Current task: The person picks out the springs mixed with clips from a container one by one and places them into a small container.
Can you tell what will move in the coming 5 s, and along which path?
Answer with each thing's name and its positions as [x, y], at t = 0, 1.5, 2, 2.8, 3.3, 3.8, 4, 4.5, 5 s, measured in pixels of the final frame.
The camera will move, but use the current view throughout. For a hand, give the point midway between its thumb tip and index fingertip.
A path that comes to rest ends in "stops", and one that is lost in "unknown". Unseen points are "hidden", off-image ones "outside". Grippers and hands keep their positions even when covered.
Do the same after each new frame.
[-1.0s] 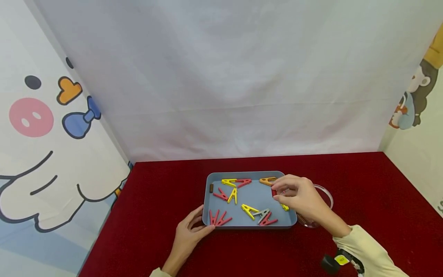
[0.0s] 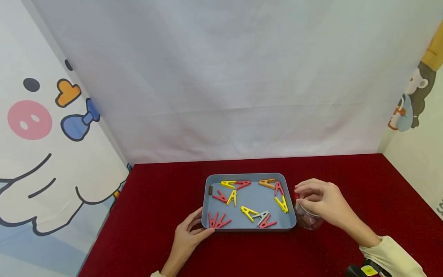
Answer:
red spring: [297, 195] [311, 198] hidden hidden hidden hidden hidden hidden hidden
right hand: [288, 192] [301, 196] [304, 196] [285, 186] [269, 185] [255, 184] [251, 184] [242, 185] [233, 186]

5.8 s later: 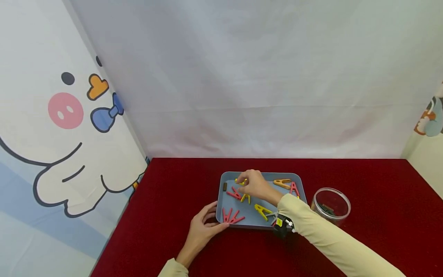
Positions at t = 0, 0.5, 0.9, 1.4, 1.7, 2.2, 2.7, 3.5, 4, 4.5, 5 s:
brown spring: [225, 187] [225, 187] [225, 187] [225, 185] [225, 184] [228, 184] [232, 182] [238, 181] [244, 183] [252, 185] [260, 188]
right hand: [234, 184] [228, 183] [223, 183] [221, 183] [221, 184] [223, 182] [227, 181] [233, 180] [239, 182] [246, 182] [254, 187]

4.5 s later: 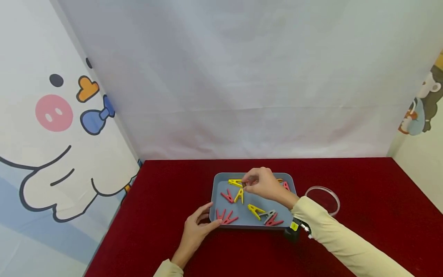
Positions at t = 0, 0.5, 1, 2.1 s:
brown spring: [244, 185] [252, 188] [262, 189] [298, 194]
right hand: [239, 183] [246, 187] [257, 188] [289, 191]

